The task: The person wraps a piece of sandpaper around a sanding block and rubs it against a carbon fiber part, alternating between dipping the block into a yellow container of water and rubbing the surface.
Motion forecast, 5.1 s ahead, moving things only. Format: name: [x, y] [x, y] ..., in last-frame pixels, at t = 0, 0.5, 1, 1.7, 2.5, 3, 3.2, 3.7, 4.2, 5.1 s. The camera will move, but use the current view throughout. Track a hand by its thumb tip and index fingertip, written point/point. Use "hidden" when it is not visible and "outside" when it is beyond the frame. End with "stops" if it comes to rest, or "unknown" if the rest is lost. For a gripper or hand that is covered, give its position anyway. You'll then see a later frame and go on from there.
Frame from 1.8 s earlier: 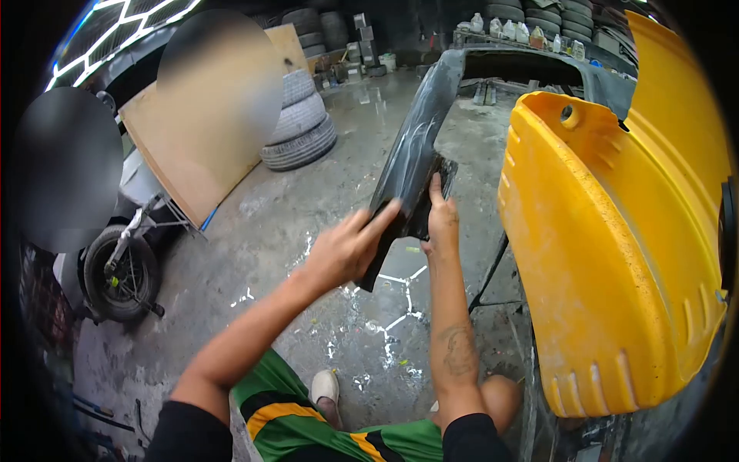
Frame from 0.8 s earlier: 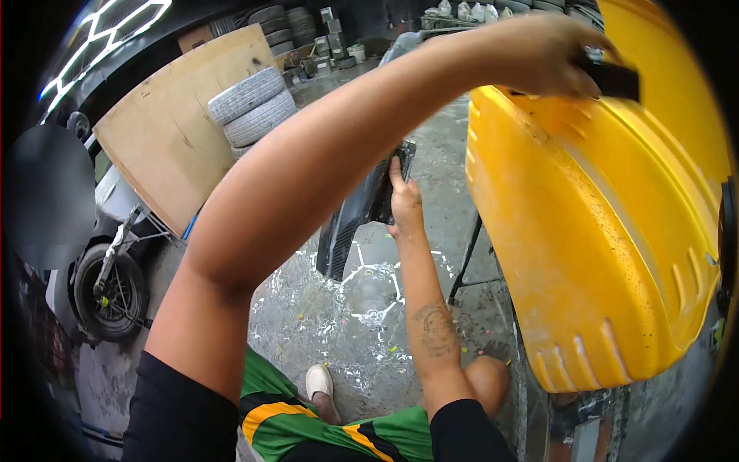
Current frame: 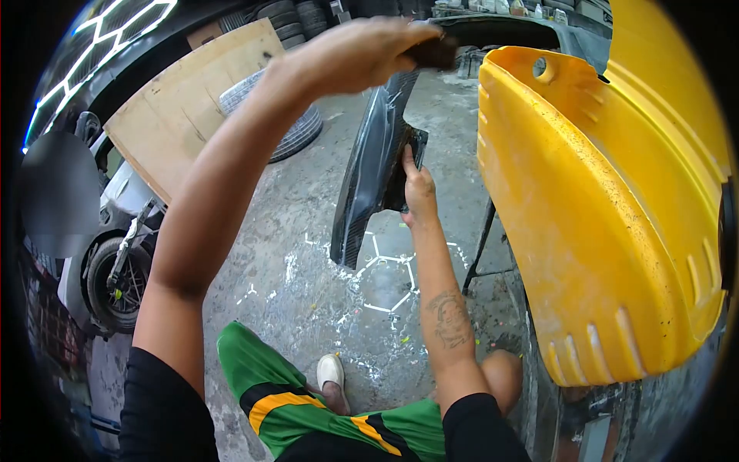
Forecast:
sanding block wrapped in dark sandpaper: [430, 53] [384, 158] [372, 152] [385, 103] [396, 111] [375, 195] [393, 163] [393, 108] [373, 196] [295, 181]
left hand: [406, 60]/[442, 30] [375, 159]/[391, 118] [364, 159]/[371, 117] [379, 107]/[386, 67] [386, 135]/[398, 90] [371, 203]/[385, 159] [383, 162]/[399, 124] [386, 119]/[393, 77] [361, 203]/[375, 158] [301, 173]/[286, 142]
right hand: [410, 143]/[396, 155] [411, 145]/[388, 150] [407, 141]/[392, 150] [407, 138]/[405, 166] [432, 141]/[395, 143] [436, 137]/[396, 139] [433, 139]/[395, 137] [434, 138]/[399, 138] [434, 140]/[394, 142] [430, 137]/[403, 133]

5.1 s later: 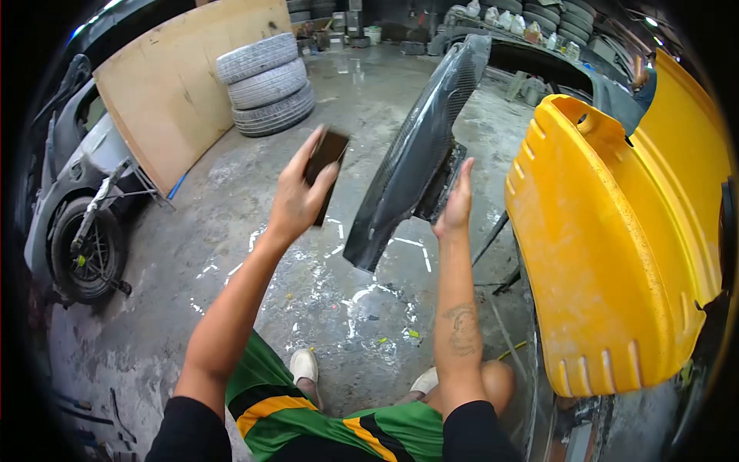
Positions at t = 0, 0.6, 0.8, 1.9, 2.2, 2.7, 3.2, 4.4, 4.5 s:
sanding block wrapped in dark sandpaper: [324, 171] [335, 237] [333, 237] [295, 227] [295, 225] [284, 229] [290, 232] [346, 302] [347, 302]
left hand: [334, 164]/[321, 125] [336, 222]/[337, 202] [332, 222]/[334, 204] [291, 212]/[292, 196] [290, 209]/[291, 193] [281, 212]/[282, 195] [287, 215]/[287, 197] [352, 287]/[358, 274] [351, 287]/[359, 273]
right hand: [470, 155]/[437, 142] [395, 199]/[469, 180] [399, 236]/[458, 186] [631, 121]/[629, 137] [438, 42]/[468, 46] [383, 107]/[434, 75] [307, 299]/[302, 260] [371, 280]/[377, 274] [371, 281]/[378, 274]

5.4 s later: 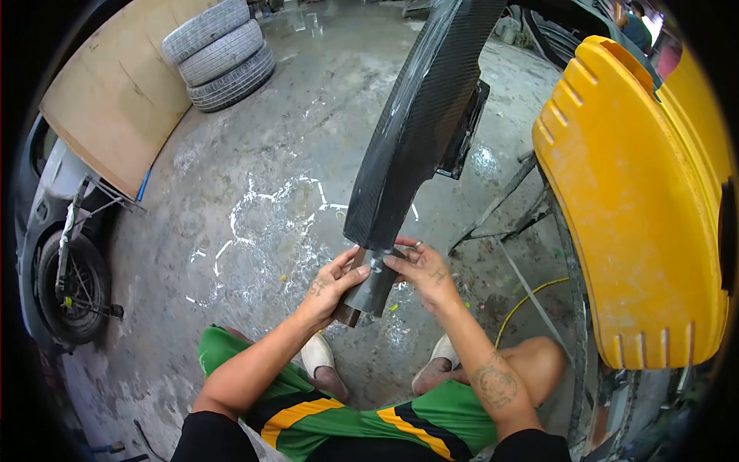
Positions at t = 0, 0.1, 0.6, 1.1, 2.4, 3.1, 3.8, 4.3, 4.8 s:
left hand: [367, 267]/[360, 247] [365, 266]/[359, 247] [361, 259]/[359, 244] [361, 261]/[373, 250] [365, 261]/[377, 252] [362, 259]/[379, 260] [367, 264]/[378, 264] [368, 275]/[383, 276] [365, 270]/[381, 266]
right hand: [388, 257]/[391, 238] [389, 255]/[392, 236] [389, 260]/[393, 238] [392, 262]/[395, 240] [389, 269]/[397, 240] [387, 271]/[395, 245] stops

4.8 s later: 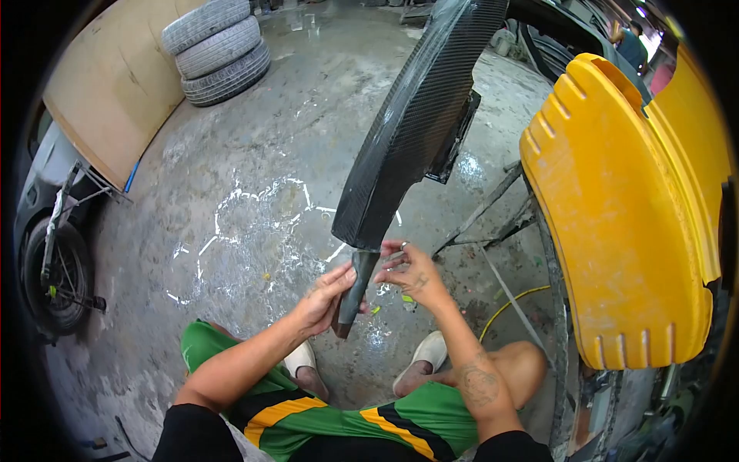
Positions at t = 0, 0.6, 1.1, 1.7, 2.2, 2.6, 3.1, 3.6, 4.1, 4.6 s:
sanding block wrapped in dark sandpaper: [354, 292] [352, 282] [310, 239] [399, 218] [392, 224] [390, 240] [417, 216] [416, 214] [385, 242] [340, 267]
left hand: [351, 269]/[366, 266] [358, 273]/[349, 246] [313, 229]/[298, 197] [374, 236]/[436, 203] [371, 238]/[420, 205] [366, 260]/[415, 221] [394, 233]/[444, 208] [387, 236]/[437, 207] [357, 257]/[407, 225] [325, 286]/[344, 243]
right hand: [371, 276]/[383, 241] [385, 248]/[385, 244] [463, 131]/[434, 130] [435, 136]/[421, 127] [433, 135]/[419, 132] [438, 138]/[424, 138] [432, 144]/[421, 139] [429, 143]/[420, 136] [431, 145]/[424, 139] [435, 142]/[423, 138]

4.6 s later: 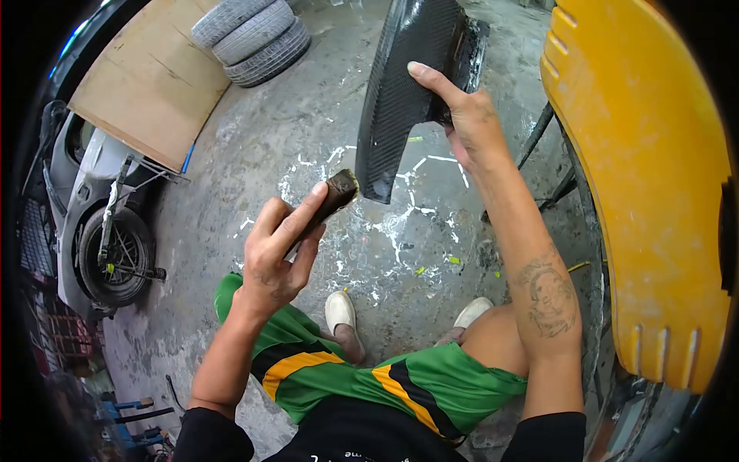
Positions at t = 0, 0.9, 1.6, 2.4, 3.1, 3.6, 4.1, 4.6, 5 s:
sanding block wrapped in dark sandpaper: [322, 208] [380, 159] [380, 180] [391, 154] [392, 157] [388, 159] [321, 183] [373, 171] [378, 173]
left hand: [314, 229]/[318, 182] [363, 179]/[394, 134] [370, 195]/[393, 150] [370, 169]/[417, 127] [362, 177]/[425, 139] [359, 184]/[412, 147] [318, 207]/[322, 155] [360, 193]/[387, 145] [365, 199]/[386, 153]

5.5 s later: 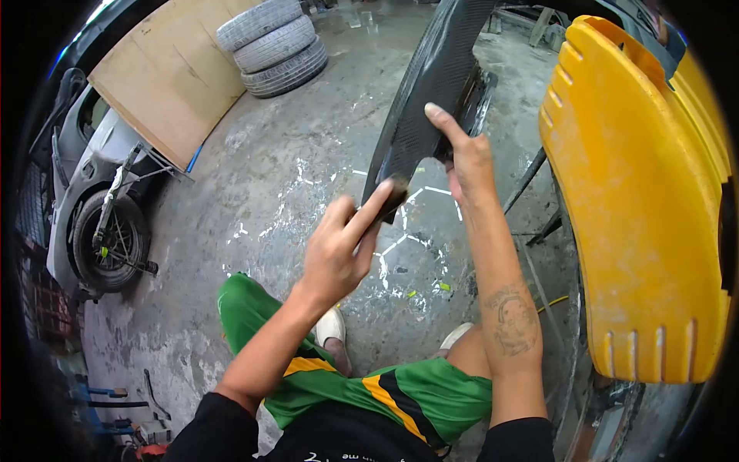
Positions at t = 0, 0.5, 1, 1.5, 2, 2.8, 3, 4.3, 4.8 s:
sanding block wrapped in dark sandpaper: [380, 207] [390, 207] [396, 208] [407, 197] [406, 182] [424, 179] [393, 192] [403, 182] [405, 185]
left hand: [371, 223]/[388, 180] [382, 219]/[413, 183] [374, 220]/[418, 193] [387, 213]/[423, 181] [393, 193]/[427, 156] [393, 197]/[446, 173] [368, 205]/[418, 177] [384, 203]/[415, 165] [389, 198]/[419, 160]
right hand: [431, 107]/[430, 103] [437, 108]/[433, 110] [438, 114]/[438, 117] [434, 110]/[429, 115] [441, 107]/[435, 110] [436, 111]/[432, 119] [432, 118]/[432, 120] [436, 112]/[434, 112] [437, 112]/[434, 112]

